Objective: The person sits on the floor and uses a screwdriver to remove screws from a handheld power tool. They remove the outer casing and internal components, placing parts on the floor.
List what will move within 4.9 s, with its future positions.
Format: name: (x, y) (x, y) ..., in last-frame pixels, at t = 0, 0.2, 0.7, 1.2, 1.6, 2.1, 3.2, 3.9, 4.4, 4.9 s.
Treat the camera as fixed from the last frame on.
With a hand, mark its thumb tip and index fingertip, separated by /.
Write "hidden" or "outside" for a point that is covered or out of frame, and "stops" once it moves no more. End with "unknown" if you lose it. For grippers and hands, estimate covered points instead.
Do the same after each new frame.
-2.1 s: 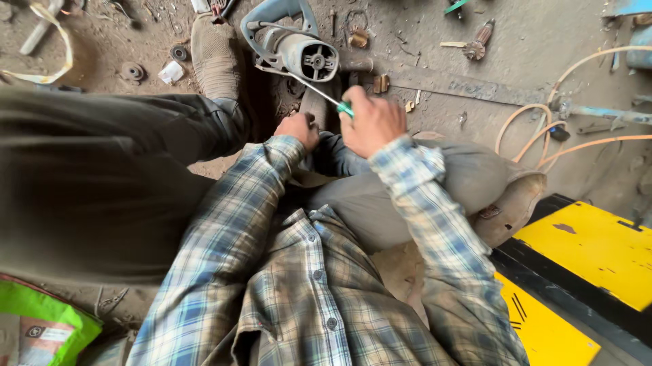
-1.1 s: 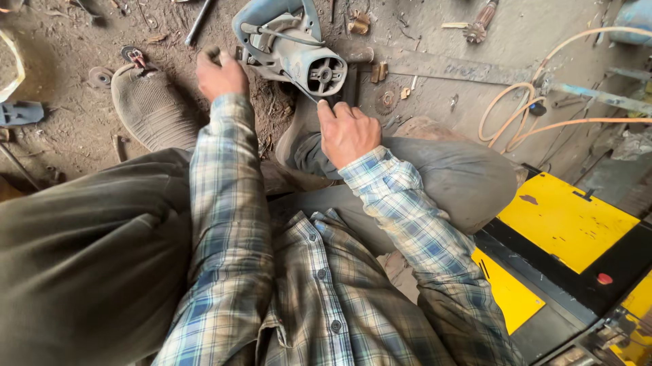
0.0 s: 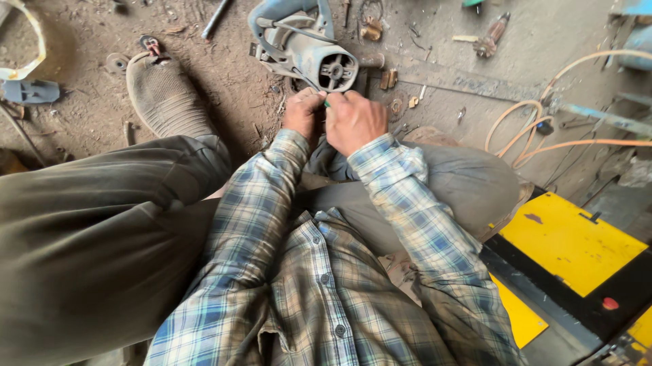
green-handled screwdriver: (322, 98) (326, 98) (325, 88) (313, 84) (317, 89) (327, 93) hidden (343, 116) (353, 120) (350, 113)
blue-gray handheld power saw: (304, 48) (304, 48) (304, 48) (303, 34) (310, 37) (311, 42) (320, 66) (333, 69) (349, 76) (350, 77)
left hand: (323, 93)/(325, 97) (326, 92)/(327, 95) outside (256, 5)/(265, 1) (261, 8)/(267, 3) (266, 15)/(262, 4) (303, 76)/(309, 51) (328, 100)/(331, 88) (339, 108)/(345, 84) (342, 100)/(339, 78)
right hand: (331, 109)/(334, 103) (330, 108)/(334, 97) (327, 95)/(335, 84) (316, 95)/(324, 86) (326, 111)/(323, 99) (334, 104)/(346, 104) (335, 114)/(339, 100) (349, 104)/(369, 111) (367, 115)/(362, 117) (357, 112)/(362, 111)

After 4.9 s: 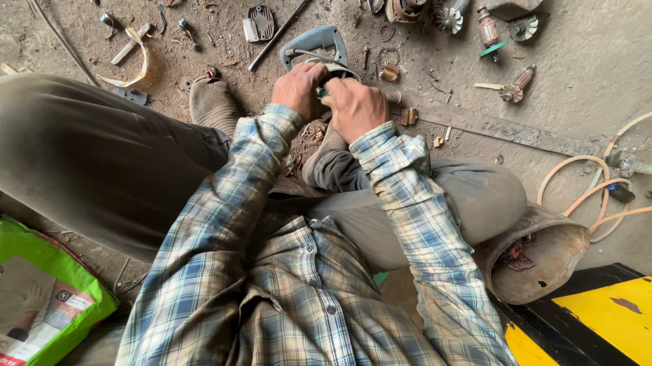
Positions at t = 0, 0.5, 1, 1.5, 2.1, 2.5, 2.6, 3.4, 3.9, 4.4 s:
blue-gray handheld power saw: (322, 60) (317, 59) (311, 59) (307, 59) (306, 59) (305, 60) (305, 60) (304, 59) (301, 60) (299, 58)
left hand: (328, 95)/(324, 74) (325, 98)/(322, 81) (323, 102)/(325, 78) (318, 105)/(331, 86) (321, 93)/(320, 77) (319, 94)/(320, 84) (320, 95)/(325, 76) (321, 96)/(322, 80) (320, 98)/(318, 79) (326, 91)/(332, 82)
right hand: (329, 91)/(334, 93) (329, 93)/(333, 92) (321, 98)/(326, 95) (316, 99)/(332, 100) (321, 95)/(333, 95) (323, 99)/(329, 91) (321, 97)/(328, 94) (320, 101)/(335, 94) (321, 100)/(333, 96) (327, 100)/(327, 91)

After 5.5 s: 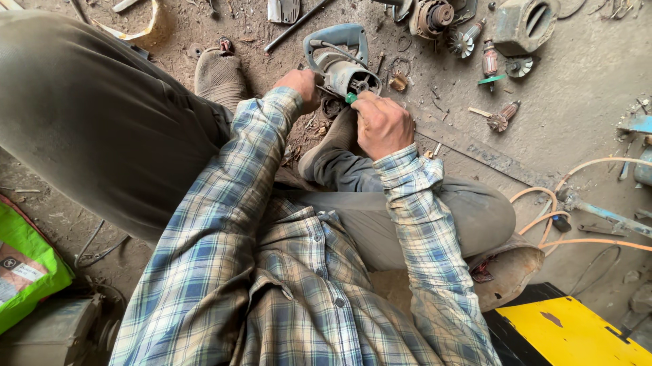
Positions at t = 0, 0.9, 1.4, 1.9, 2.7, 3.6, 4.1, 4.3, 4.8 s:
green-handled screwdriver: (347, 98) (352, 96) (353, 95) (353, 96) (354, 94) (364, 94) (444, 100) (488, 96) (524, 96)
blue-gray handheld power saw: (341, 63) (346, 61) (347, 60) (347, 59) (347, 59) (350, 55) (356, 55) (370, 58) (426, 48)
left hand: (314, 92)/(317, 84) (332, 76)/(348, 68) (342, 77)/(353, 69) (345, 82)/(357, 78) (343, 103)/(361, 89) (352, 95)/(363, 79) (331, 24)/(310, 12) (353, 34)/(333, 25) (379, 69)/(375, 70)
right hand: (361, 107)/(358, 106) (370, 111)/(361, 109) (369, 111)/(361, 108) (369, 112)/(360, 109) (368, 111)/(360, 106) (366, 98)/(370, 83) (479, 136)/(487, 129) (474, 140)/(480, 117) (514, 126)/(521, 108)

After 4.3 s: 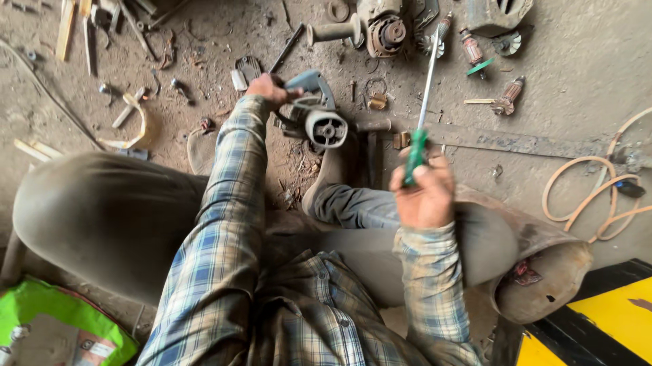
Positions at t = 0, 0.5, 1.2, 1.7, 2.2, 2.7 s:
green-handled screwdriver: (421, 124) (454, 116) (450, 175) (487, 210) (485, 249) (494, 236)
blue-gray handheld power saw: (313, 112) (332, 99) (366, 107) (357, 65) (372, 116) (411, 258)
left hand: (299, 89)/(283, 84) (324, 118)/(322, 119) (321, 134)/(328, 139) (312, 65)/(303, 25) (318, 140)/(306, 123) (354, 283)/(376, 299)
right hand: (420, 170)/(422, 145) (453, 149)/(457, 127) (479, 180)/(488, 163) (478, 221)/(504, 194) (491, 269)/(514, 252) (476, 226)/(493, 208)

